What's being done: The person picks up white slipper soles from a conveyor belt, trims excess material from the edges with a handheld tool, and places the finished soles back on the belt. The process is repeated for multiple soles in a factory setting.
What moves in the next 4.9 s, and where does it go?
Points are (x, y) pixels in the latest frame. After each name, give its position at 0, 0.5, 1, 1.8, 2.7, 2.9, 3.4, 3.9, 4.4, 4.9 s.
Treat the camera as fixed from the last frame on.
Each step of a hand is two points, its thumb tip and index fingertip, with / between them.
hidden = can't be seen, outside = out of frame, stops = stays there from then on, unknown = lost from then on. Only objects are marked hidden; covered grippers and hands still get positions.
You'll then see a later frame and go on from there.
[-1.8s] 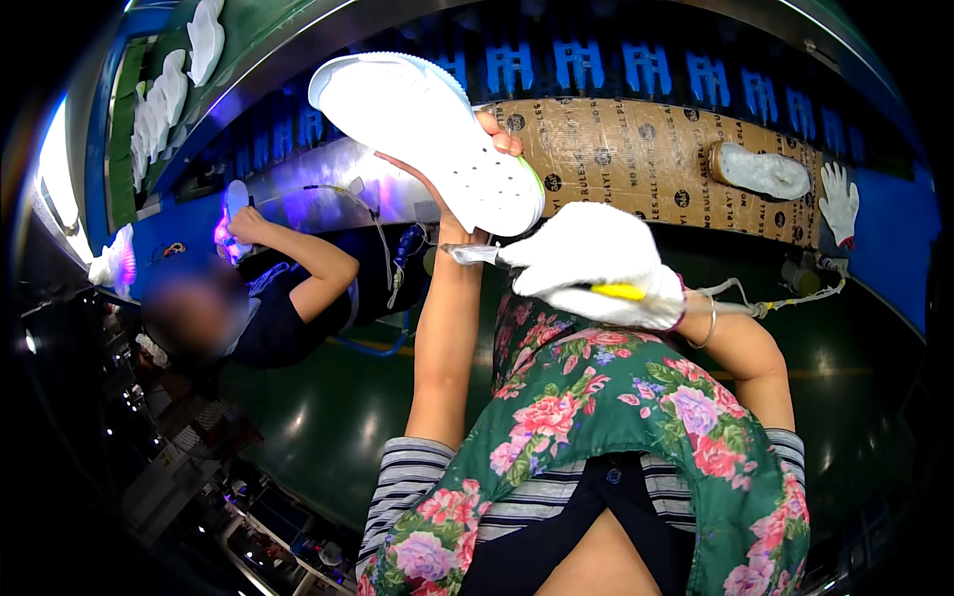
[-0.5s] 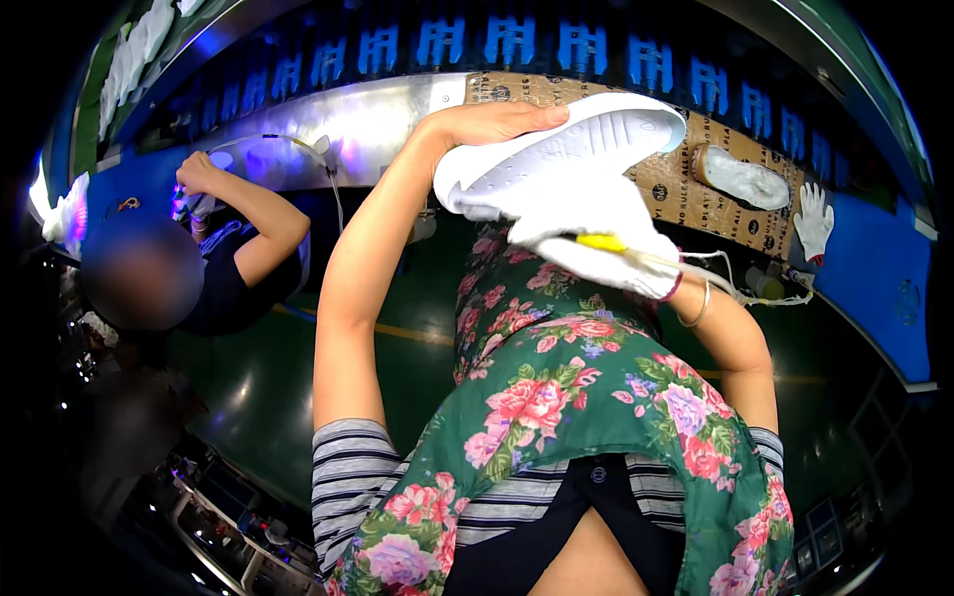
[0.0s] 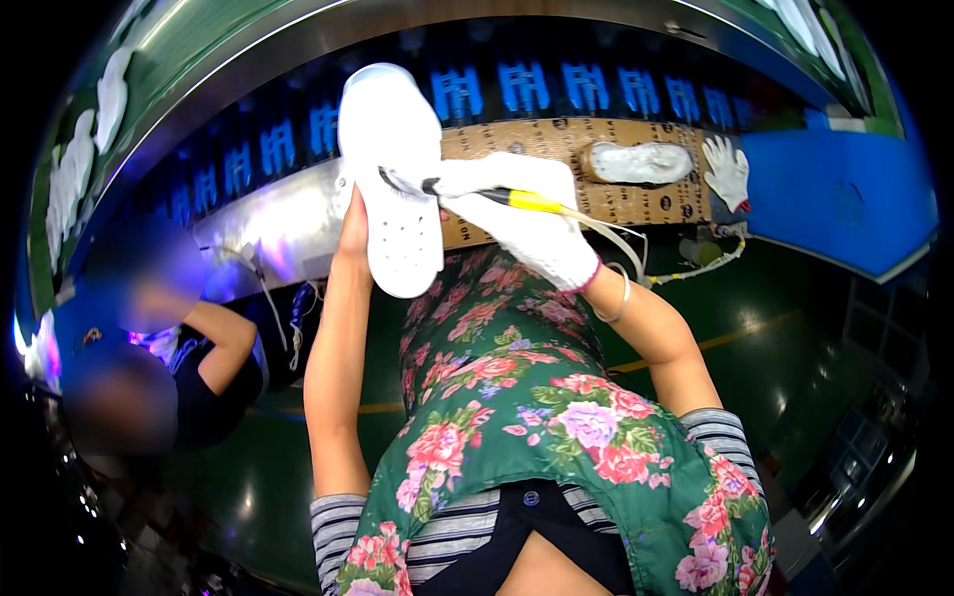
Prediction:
white slipper sole: (394, 179) (406, 219) (405, 193) (373, 168) (364, 145) (357, 146) (351, 143) (366, 151) (389, 162) (447, 166)
yellow-handled brush tool with hose: (484, 194) (478, 258) (468, 242) (440, 253) (475, 238) (481, 247) (480, 256) (480, 292) (474, 300) (464, 327)
left hand: (359, 169)/(413, 154) (338, 222)/(390, 190) (354, 225)/(420, 168) (331, 210)/(408, 134) (321, 188)/(415, 114) (312, 192)/(405, 113) (301, 190)/(394, 109) (301, 193)/(413, 132) (301, 182)/(420, 133) (354, 155)/(449, 149)
right hand: (457, 204)/(447, 184) (458, 264)/(437, 247) (454, 255)/(429, 231) (441, 255)/(421, 234) (453, 246)/(445, 228) (455, 260)/(446, 241) (464, 260)/(449, 249) (458, 309)/(445, 296) (452, 313)/(434, 305) (454, 344)/(422, 337)

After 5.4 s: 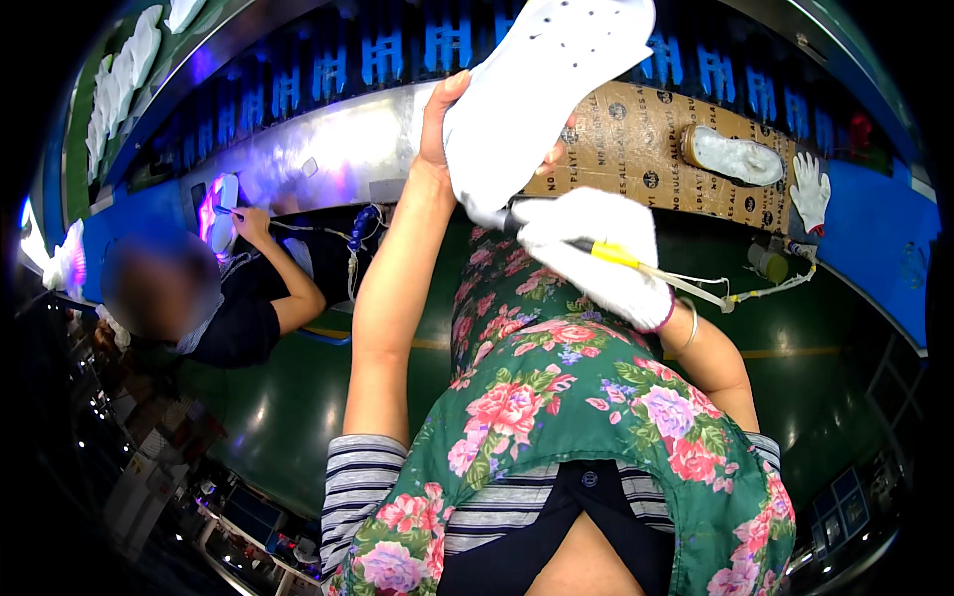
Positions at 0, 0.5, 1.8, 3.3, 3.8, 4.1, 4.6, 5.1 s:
white slipper sole: (529, 92) (555, 139) (415, 30) hidden hidden hidden hidden hidden
white slipper sole: (185, 12) (185, 12) (185, 12) (206, 140) (509, 205) (496, 158) (523, 147) (487, 157)
yellow-handled brush tool with hose: (566, 238) (665, 96) (656, 200) (610, 161) (557, 159) (592, 151) (559, 197) (569, 186)
left hand: (441, 69)/(562, 74) (487, 119)/(578, 118) (293, 137)/(479, 2) (142, 249)/(138, 222) (417, 177)/(497, 160) (416, 151)/(519, 121) (460, 141)/(534, 114) (421, 152)/(490, 106)
right hand: (541, 249)/(534, 235) (640, 91)/(634, 68) (649, 202)/(656, 187) (600, 158)/(593, 141) (531, 173)/(526, 153) (556, 158)/(552, 133) (547, 190)/(524, 170) (547, 193)/(530, 171)

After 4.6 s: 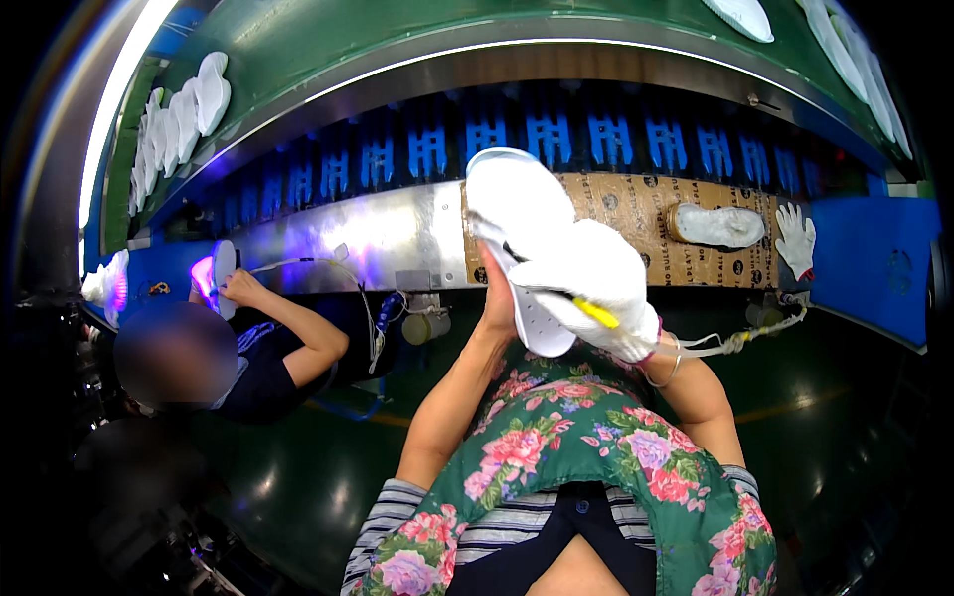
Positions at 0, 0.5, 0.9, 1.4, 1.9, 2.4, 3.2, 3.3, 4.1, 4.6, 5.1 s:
white slipper sole: (525, 246) (495, 253) (477, 241) (442, 232) (439, 219) (494, 212) (532, 257) (530, 254) (505, 251) (495, 228) (498, 219)
yellow-handled brush tool with hose: (552, 286) (560, 276) (545, 321) (558, 349) (557, 344) (554, 341) (545, 327) (548, 316) (575, 252) (576, 277) (557, 275)
left hand: (475, 241)/(535, 213) (444, 249)/(499, 208) (424, 250)/(511, 213) (390, 258)/(504, 242) (383, 234)/(495, 219) (415, 210)/(528, 200) (548, 223)/(542, 233) (551, 222)/(541, 231) (521, 249)/(543, 233) (447, 254)/(505, 195) (459, 252)/(533, 202)
right hand: (543, 281)/(524, 267) (543, 284)/(529, 267) (529, 319)/(512, 310) (536, 355)/(520, 358) (539, 359)/(528, 353) (531, 343)/(517, 323) (541, 338)/(516, 334) (545, 332)/(518, 324) (563, 260)/(555, 256) (561, 287)/(549, 270) (541, 283)/(524, 255)

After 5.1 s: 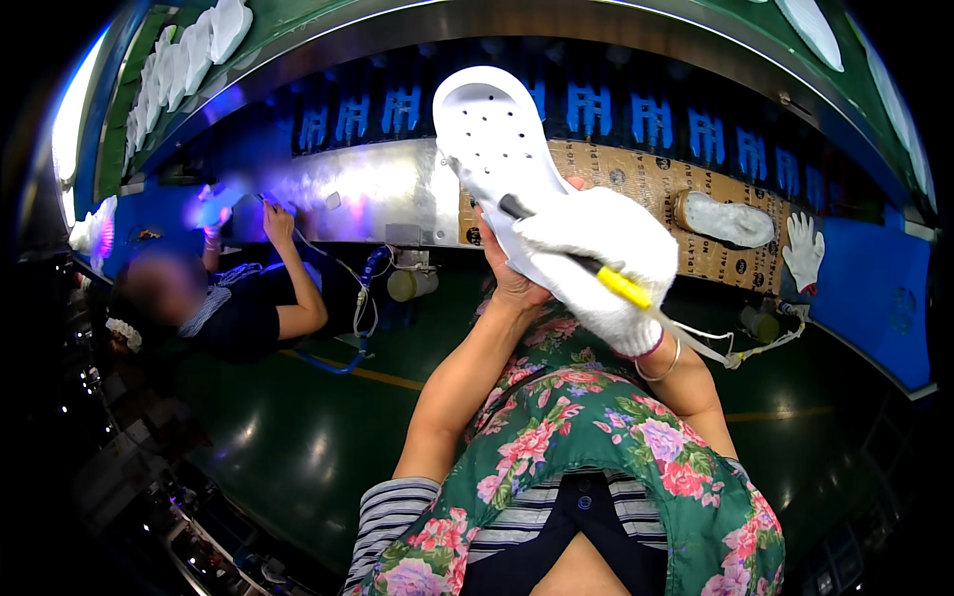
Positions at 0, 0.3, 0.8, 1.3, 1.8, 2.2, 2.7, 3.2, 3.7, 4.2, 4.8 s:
white slipper sole: (507, 179) (494, 168) (497, 145) (495, 141) (465, 147) (503, 145) (526, 155) (587, 183) (552, 164) (533, 174) outside
yellow-handled brush tool with hose: (566, 246) (550, 265) (540, 275) (591, 263) (549, 304) (589, 285) (574, 302) (577, 312) (585, 289) (619, 253) (635, 239)
left hand: (460, 209)/(546, 166) (443, 208)/(527, 156) (443, 180)/(557, 131) (435, 178)/(552, 132) (413, 184)/(512, 119) (434, 164)/(540, 122) (436, 153)/(563, 146) (496, 153)/(567, 162) (474, 148)/(563, 162) (439, 179)/(536, 157) outside
right hand: (548, 252)/(534, 220) (536, 268)/(523, 238) (532, 272)/(529, 239) (561, 267)/(560, 252) (519, 304)/(506, 295) (560, 292)/(562, 277) (556, 307)/(544, 298) (564, 333)/(547, 319) (564, 298)/(559, 285) (594, 262)/(593, 240) (615, 239)/(616, 223)

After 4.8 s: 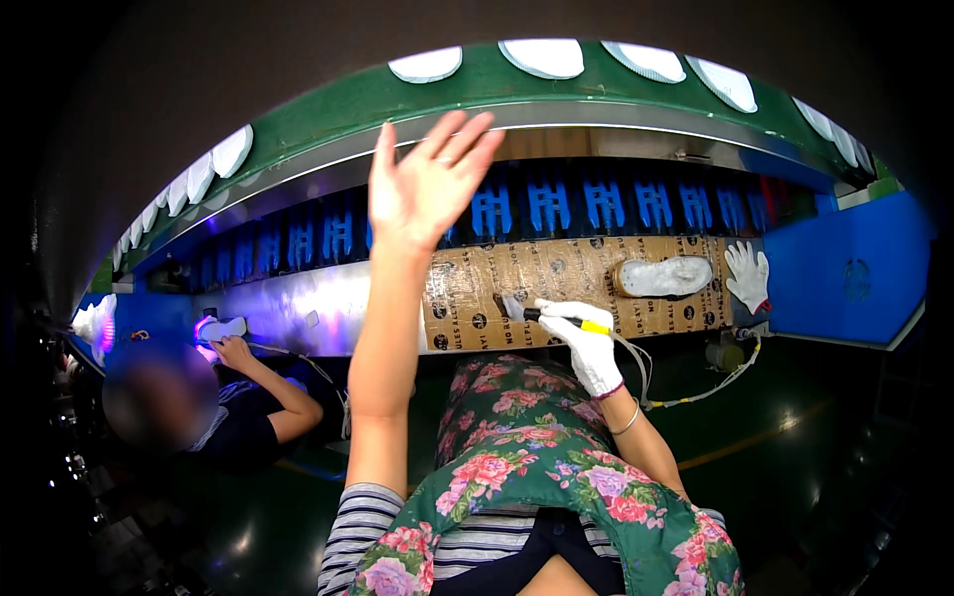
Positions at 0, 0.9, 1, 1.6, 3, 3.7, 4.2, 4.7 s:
white slipper sole: (231, 150) (432, 382) (440, 383) (460, 342) (381, 296) (386, 277) (451, 283) (479, 311)
yellow-handled brush tool with hose: (563, 319) (488, 329) (483, 330) (476, 325) (472, 388) (475, 385) (484, 391) (490, 375)
left hand: (380, 125)/(461, 111) (355, 323)/(383, 307) (368, 324)/(402, 309) (410, 335)/(471, 303) (339, 311)/(435, 295) (329, 283)/(425, 263) (393, 270)/(471, 265) (476, 275)/(488, 287)
right hand: (547, 323)/(545, 310) (474, 340)/(466, 324) (468, 343)/(460, 329) (469, 336)/(450, 324) (462, 391)/(441, 385) (461, 398)/(443, 389) (466, 398)/(449, 392) (473, 385)/(455, 381)

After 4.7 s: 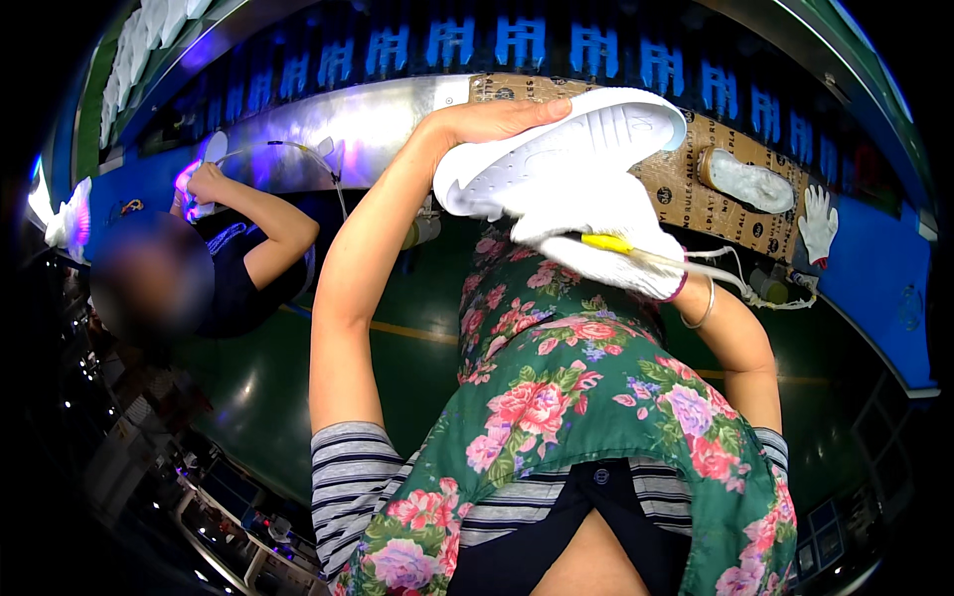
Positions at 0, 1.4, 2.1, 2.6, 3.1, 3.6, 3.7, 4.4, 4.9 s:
white slipper sole: (559, 149) (538, 139) (553, 128) (540, 102) (548, 106) (522, 84) (513, 77) (510, 85) (544, 94)
yellow-handled brush tool with hose: (569, 235) (647, 208) (635, 203) (643, 216) (645, 236) (625, 226) (603, 238) (580, 253) (578, 279)
left hand: (569, 102)/(567, 124) (472, 161)/(539, 105) (500, 150)/(581, 111) (488, 132)/(579, 83) (496, 124)/(591, 87) (452, 102)/(579, 64) (447, 96)/(568, 55) (419, 106)/(553, 79) (456, 86)/(583, 83)
right hand: (542, 243)/(522, 234) (620, 212)/(619, 189) (604, 213)/(605, 177) (607, 226)/(611, 185) (621, 226)/(623, 213) (593, 235)/(590, 220) (577, 235)/(569, 222) (554, 254)/(546, 245) (552, 286)/(545, 275)

